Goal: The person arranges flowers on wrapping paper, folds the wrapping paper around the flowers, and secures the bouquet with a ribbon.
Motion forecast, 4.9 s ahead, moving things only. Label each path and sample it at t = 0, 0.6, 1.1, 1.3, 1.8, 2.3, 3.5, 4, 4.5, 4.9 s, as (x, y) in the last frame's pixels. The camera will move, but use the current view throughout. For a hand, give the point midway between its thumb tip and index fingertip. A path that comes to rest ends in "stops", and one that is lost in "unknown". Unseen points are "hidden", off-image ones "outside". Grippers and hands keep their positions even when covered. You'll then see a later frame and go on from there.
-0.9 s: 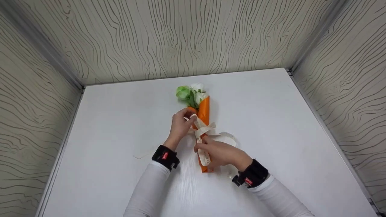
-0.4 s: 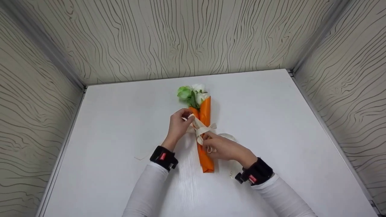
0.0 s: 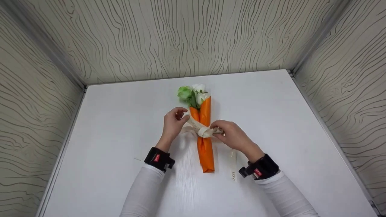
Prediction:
left hand: (193, 119) (179, 119) (168, 127) (166, 129) (161, 133) (160, 134) (155, 138) (154, 138) (157, 131) (161, 119)
right hand: (217, 138) (227, 121) (237, 120) (240, 123) (244, 127) (249, 130) (254, 133) (254, 133) (252, 125) (249, 116)

